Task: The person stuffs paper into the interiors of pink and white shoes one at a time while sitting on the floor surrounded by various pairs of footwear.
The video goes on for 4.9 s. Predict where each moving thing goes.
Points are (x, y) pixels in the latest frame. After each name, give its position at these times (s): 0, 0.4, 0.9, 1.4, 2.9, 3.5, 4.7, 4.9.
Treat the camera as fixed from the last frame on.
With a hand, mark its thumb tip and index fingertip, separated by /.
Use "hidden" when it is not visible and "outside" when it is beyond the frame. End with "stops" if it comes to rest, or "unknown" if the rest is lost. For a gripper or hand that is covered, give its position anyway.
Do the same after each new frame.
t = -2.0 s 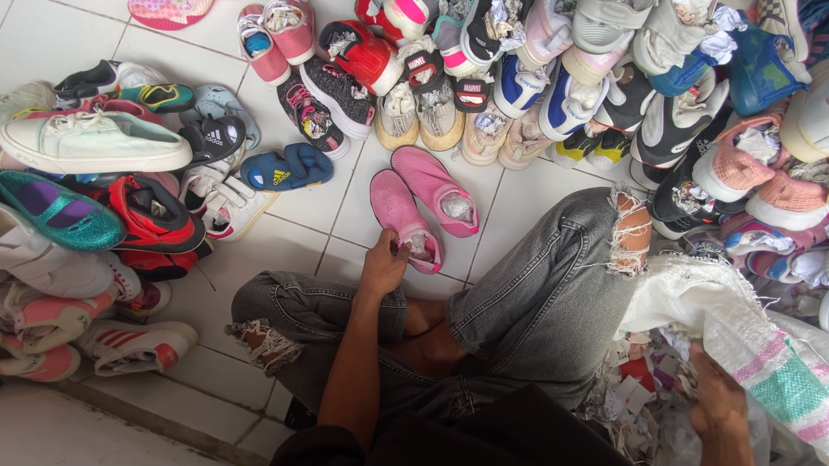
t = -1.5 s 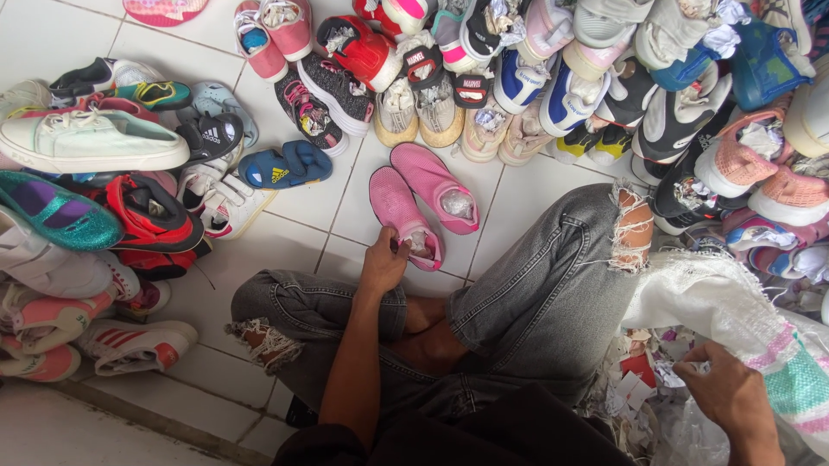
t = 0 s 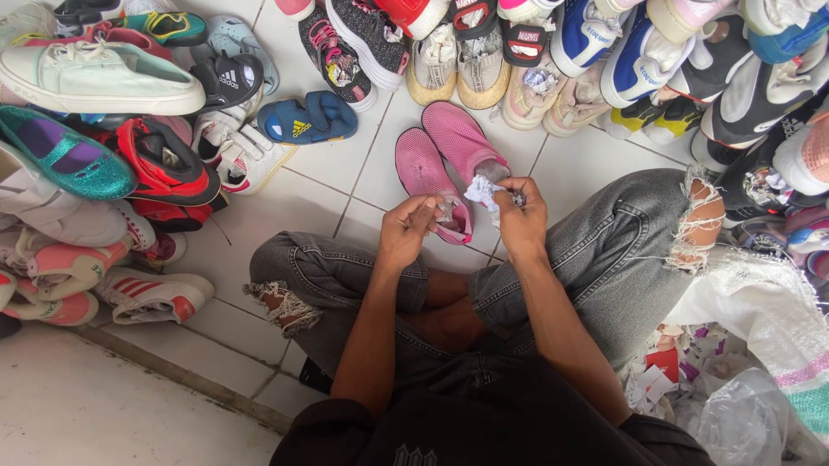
crumpled white paper wad: (486, 194) (484, 192) (454, 212) (449, 209) (454, 220) (444, 217) (437, 219) (438, 219)
left hand: (430, 201)/(440, 199) (442, 217)/(448, 211) (441, 220)/(441, 224) (443, 204)/(446, 190) (468, 239)/(453, 201) (442, 225)/(442, 196) (427, 225)/(436, 204) (430, 226)/(438, 205)
right hand: (498, 196)/(497, 187) (491, 195)/(489, 181) (461, 211)/(452, 198) (453, 223)/(449, 215) (453, 221)/(457, 199) (468, 213)/(456, 198) (447, 225)/(455, 216) (450, 223)/(453, 218)

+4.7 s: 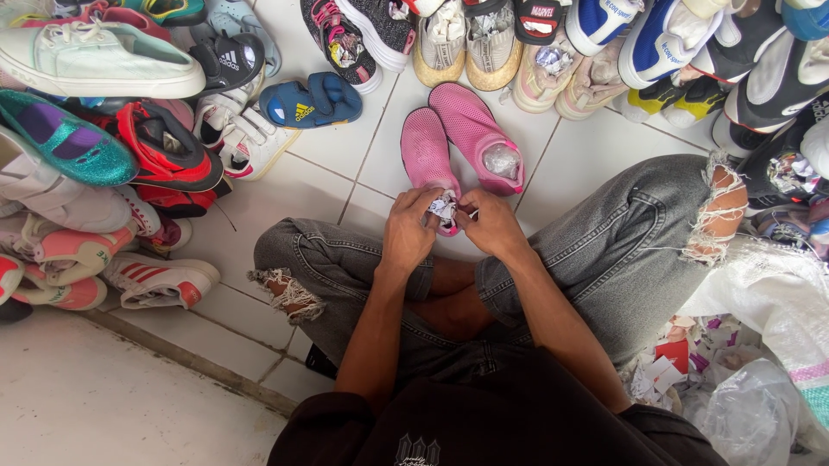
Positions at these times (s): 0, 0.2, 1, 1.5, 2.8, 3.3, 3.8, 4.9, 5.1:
left hand: (433, 214)/(443, 192) (437, 214)/(445, 192) (442, 210)/(443, 193) (443, 205)/(441, 201) (446, 198)/(438, 194) (419, 187)/(420, 186) (437, 191)/(422, 177) (496, 182)/(481, 140) (500, 175)/(485, 145)
right hand: (455, 214)/(462, 204) (457, 211)/(461, 206) (456, 201)/(457, 200) (459, 198)/(462, 195) (588, 336)/(582, 350) (695, 336)/(721, 336) (689, 336)/(717, 347) (493, 207)/(504, 181) (496, 210)/(507, 187)

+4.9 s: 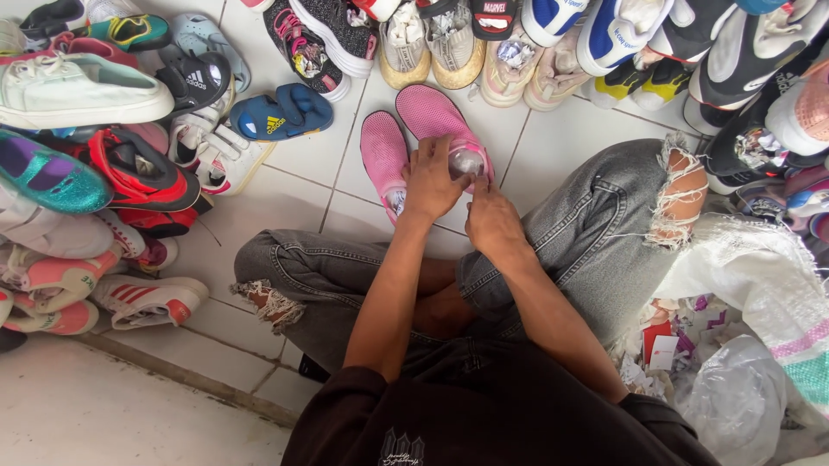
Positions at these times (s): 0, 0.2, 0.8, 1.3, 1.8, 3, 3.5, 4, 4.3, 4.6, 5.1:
left hand: (472, 180)/(454, 139) (475, 173)/(457, 144) (462, 158)/(449, 134) (460, 163)/(451, 130) (460, 159)/(447, 149) (481, 136)/(459, 115) (440, 169)/(437, 155) (446, 179)/(440, 151) (443, 190)/(444, 173) (444, 192)/(447, 178) (447, 191)/(451, 182)
right hand: (470, 205)/(480, 178) (474, 207)/(485, 183) (473, 217)/(476, 193) (474, 217)/(478, 190) (471, 216)/(476, 193) (453, 210)/(468, 196) (586, 330)/(585, 340) (682, 310)/(738, 302) (691, 308)/(718, 306) (668, 316)/(693, 300) (784, 315)/(783, 303)

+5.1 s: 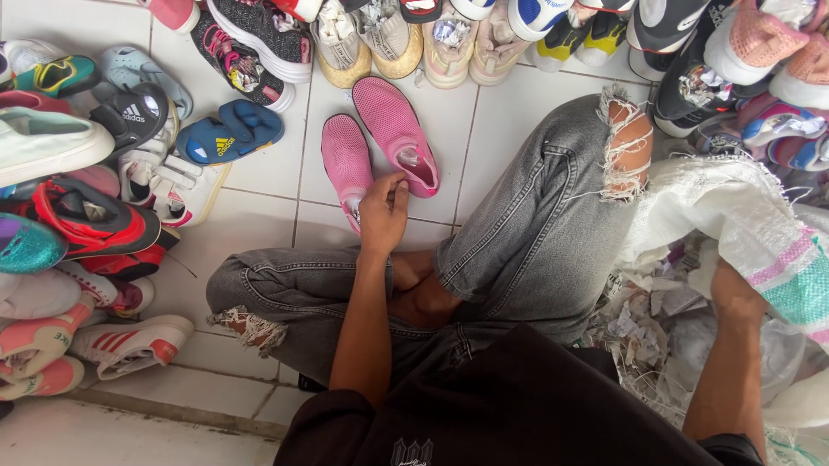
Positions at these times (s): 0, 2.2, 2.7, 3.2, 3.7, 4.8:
white woven sack with stripes: (738, 223) (738, 223) (738, 202) stops
right hand: (750, 245)/(748, 233) (686, 230)/(701, 241) (793, 237)/(806, 255) (678, 250)/(693, 277) (728, 236)/(731, 251) (653, 304)/(655, 333)

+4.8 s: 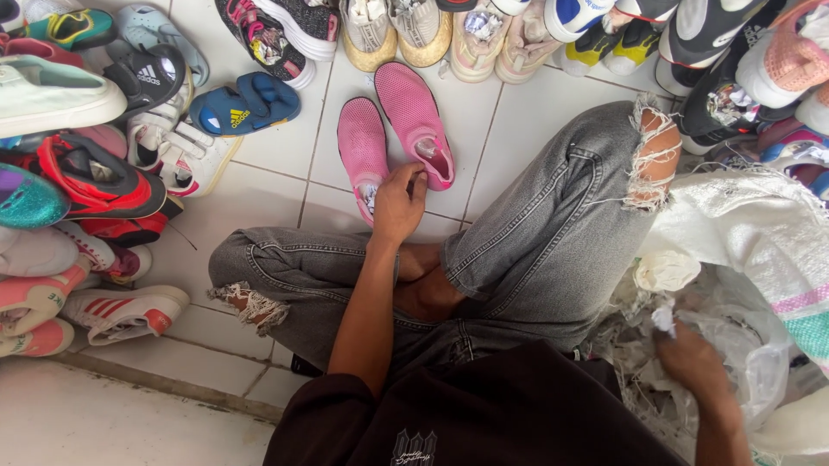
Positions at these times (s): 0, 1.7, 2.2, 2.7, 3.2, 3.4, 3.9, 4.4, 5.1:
crumpled white paper scraps: (665, 318) hidden (787, 284) (591, 219) (512, 174) (498, 160) (483, 168) (490, 161) (469, 171)
white woven sack with stripes: (751, 230) (751, 216) (722, 219) stops
left hand: (422, 177)/(423, 168) (675, 287)/(659, 300) (689, 316)/(703, 267) (583, 189)/(586, 131) (474, 149)/(435, 108) (458, 172)/(450, 138) (473, 175)/(470, 164) (476, 174)/(466, 154) (473, 178)/(462, 146)
right hand: (657, 318)/(655, 346) outside outside/(774, 274) (590, 198)/(570, 181) (503, 157)/(496, 155) (493, 146)/(487, 136) (479, 153)/(471, 133) (488, 147)/(486, 134) (469, 157)/(449, 141)

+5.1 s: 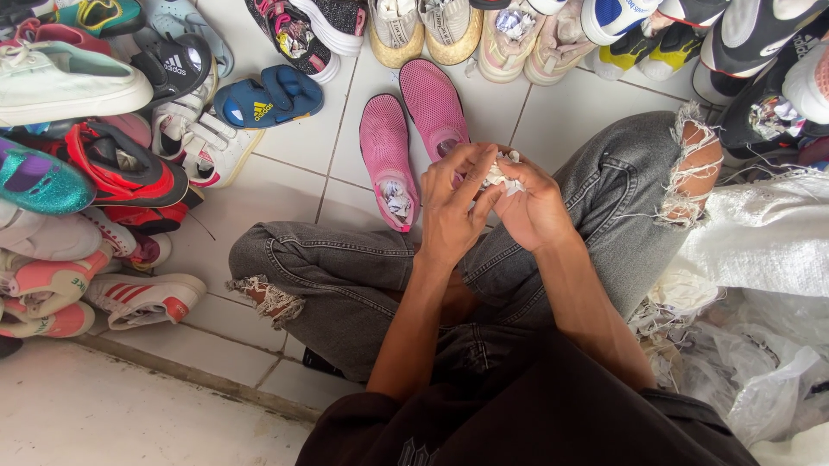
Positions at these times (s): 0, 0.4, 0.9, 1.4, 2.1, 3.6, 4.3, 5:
crumpled white paper scraps: (500, 173) (484, 175) (462, 180) (469, 162) (462, 174) (461, 163) (447, 172) (453, 171)
left hand: (504, 181)/(496, 148) (483, 178)/(479, 152) (468, 185)/(461, 159) (464, 163)/(468, 150) (450, 172)/(454, 158) (455, 171)/(459, 168) (452, 196)/(458, 176) (444, 188)/(453, 166)
right hand: (501, 159)/(481, 141) (484, 158)/(472, 148) (466, 146)/(464, 153) (467, 178)/(484, 164) (471, 188)/(470, 179) (468, 174)/(470, 163) (463, 181)/(462, 170) (786, 311)/(774, 309)

